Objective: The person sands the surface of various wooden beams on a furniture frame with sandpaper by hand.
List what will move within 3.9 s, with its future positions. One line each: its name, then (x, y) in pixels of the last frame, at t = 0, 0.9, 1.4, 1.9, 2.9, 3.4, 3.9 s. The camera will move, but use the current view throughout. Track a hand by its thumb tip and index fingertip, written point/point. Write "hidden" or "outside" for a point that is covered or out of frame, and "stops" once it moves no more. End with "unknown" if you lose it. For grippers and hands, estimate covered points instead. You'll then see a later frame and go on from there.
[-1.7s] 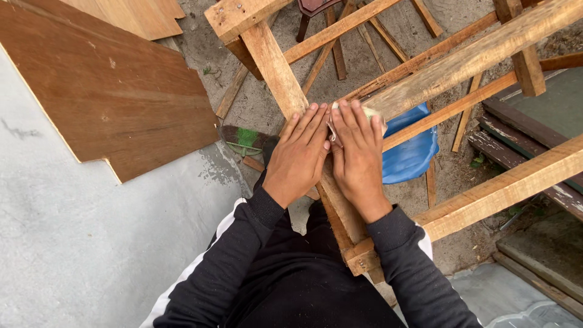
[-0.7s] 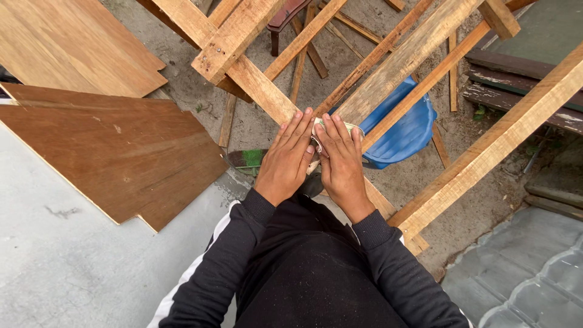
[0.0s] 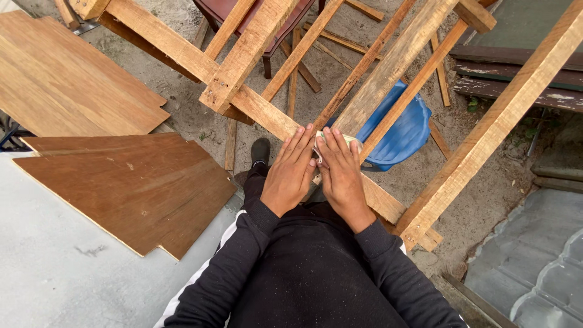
folded piece of sandpaper: (335, 149) (323, 142) (316, 134) (314, 135) (262, 104) (240, 75) (212, 64)
left hand: (313, 160)/(314, 135) (281, 142)/(290, 109) (287, 139)/(301, 105) (285, 128)/(299, 99) (228, 89)/(244, 60) (205, 74)/(220, 43) (190, 66)/(209, 43)
right hand: (319, 162)/(318, 137) (302, 148)/(310, 124) (292, 136)/(307, 114) (290, 138)/(307, 114) (241, 109)/(252, 82) (231, 86)/(240, 59) (200, 79)/(194, 46)

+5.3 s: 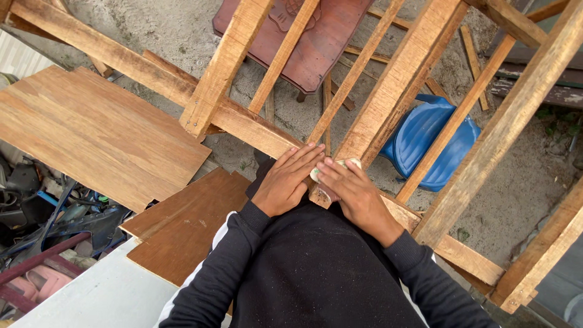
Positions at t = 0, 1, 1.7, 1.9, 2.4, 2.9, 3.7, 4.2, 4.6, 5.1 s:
folded piece of sandpaper: (333, 176) (328, 180) (315, 167) (301, 158) (293, 147) (287, 143) (284, 140) (271, 135) (235, 119) (193, 95)
left hand: (302, 181)/(321, 152) (294, 178)/(310, 146) (255, 171)/(278, 141) (250, 159)/(272, 123) (245, 151)/(269, 109) (236, 150)/(259, 103) (224, 129)/(241, 103) (203, 117)/(220, 84) (175, 97)/(196, 70) (163, 93)/(177, 59)
right hand: (329, 192)/(317, 173) (317, 197)/(313, 173) (293, 165)/(305, 150) (281, 157)/(296, 140) (269, 148)/(283, 125) (264, 148)/(274, 123) (276, 147)/(279, 124) (257, 144)/(263, 117) (216, 128)/(221, 100) (181, 102)/(173, 70)

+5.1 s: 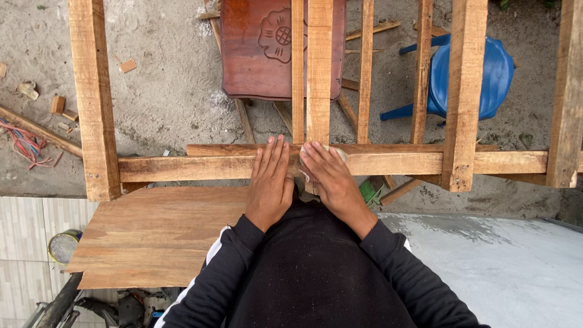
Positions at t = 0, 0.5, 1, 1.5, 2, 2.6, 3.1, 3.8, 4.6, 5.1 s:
folded piece of sandpaper: (322, 163) (328, 165) (374, 160) (378, 158) (330, 165) (325, 168) (313, 163) (270, 159) (264, 158) (251, 161)
left hand: (286, 176)/(285, 141) (304, 184)/(305, 144) (335, 181)/(325, 145) (342, 172)/(336, 142) (311, 180)/(300, 148) (279, 178)/(275, 150) (276, 179)/(268, 147) (246, 175)/(243, 141) (259, 178)/(252, 175) (221, 150)/(223, 136)
right hand: (311, 174)/(299, 152) (320, 174)/(310, 156) (368, 173)/(363, 153) (360, 175)/(353, 153) (319, 182)/(309, 160) (311, 187)/(299, 165) (294, 178)/(285, 157) (261, 183)/(256, 164) (264, 183)/(260, 140) (229, 177)/(243, 138)

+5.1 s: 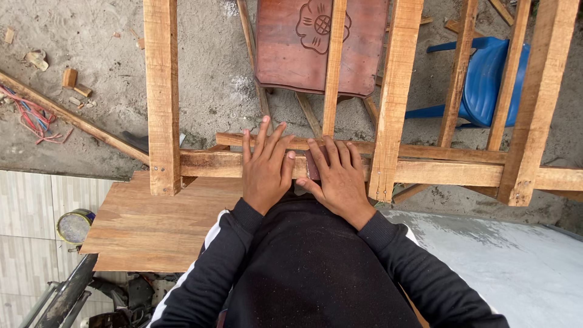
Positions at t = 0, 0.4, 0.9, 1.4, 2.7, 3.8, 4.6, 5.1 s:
folded piece of sandpaper: (322, 165) (322, 165) (327, 161) (328, 162) (300, 160) (297, 161) (284, 165) (299, 162)
left hand: (291, 152)/(291, 137) (287, 151)/(289, 139) (293, 151)/(291, 144) (291, 154)/(288, 146) (259, 150)/(262, 139) (259, 145)/(260, 140) (257, 146)/(255, 141) (247, 154)/(251, 142)
right hand: (298, 180)/(313, 141) (310, 169)/(321, 159) (310, 149)/(325, 150) (303, 147)/(311, 128) (287, 144)/(293, 128) (286, 154)/(287, 140) (270, 169)/(277, 145) (284, 170)/(292, 147)

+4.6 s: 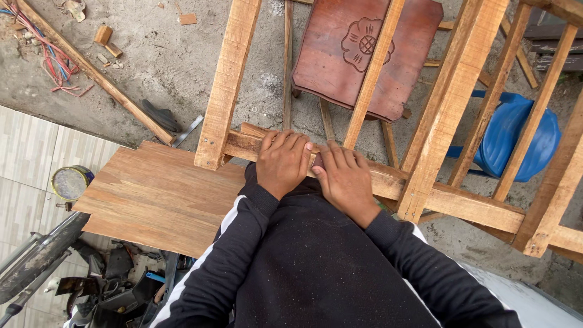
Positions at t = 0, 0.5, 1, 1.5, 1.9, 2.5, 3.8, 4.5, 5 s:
folded piece of sandpaper: (328, 167) (344, 167) (337, 169) (319, 155) (352, 170) (356, 170) (324, 162) (311, 163) (308, 157)
left hand: (310, 142)/(306, 137) (302, 148)/(305, 137) (286, 148)/(291, 136) (286, 145)/(292, 131) (284, 149)/(292, 134) (284, 149)/(292, 135) (307, 159)/(304, 152) (300, 160)/(302, 146) (286, 144)/(291, 129)
right hand: (315, 167)/(325, 146) (330, 171)/(340, 150) (321, 171)/(326, 144) (309, 153)/(318, 136) (334, 173)/(337, 148) (333, 157)/(343, 160) (311, 185)/(322, 142) (312, 147)/(321, 144) (295, 155)/(306, 133)

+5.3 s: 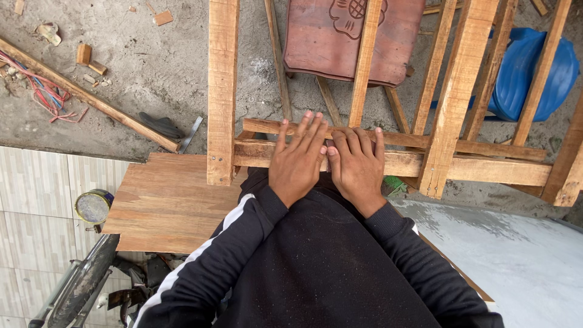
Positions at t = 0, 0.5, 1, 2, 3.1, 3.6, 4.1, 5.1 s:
folded piece of sandpaper: (343, 156) (364, 155) (384, 157) (385, 159) (371, 158) (348, 153) (361, 162) (357, 162)
left hand: (325, 148)/(323, 121) (331, 147)/(327, 124) (331, 145)/(325, 129) (339, 150)/(333, 139) (327, 153)/(327, 145) (291, 145)/(292, 136) (303, 150)/(304, 143) (305, 153)/(305, 141)
right hand: (333, 149)/(337, 134) (354, 149)/(358, 138) (378, 149)/(381, 136) (378, 151)/(380, 140) (359, 151)/(367, 133) (334, 150)/(347, 135) (348, 161)/(351, 145) (355, 151)/(355, 144)

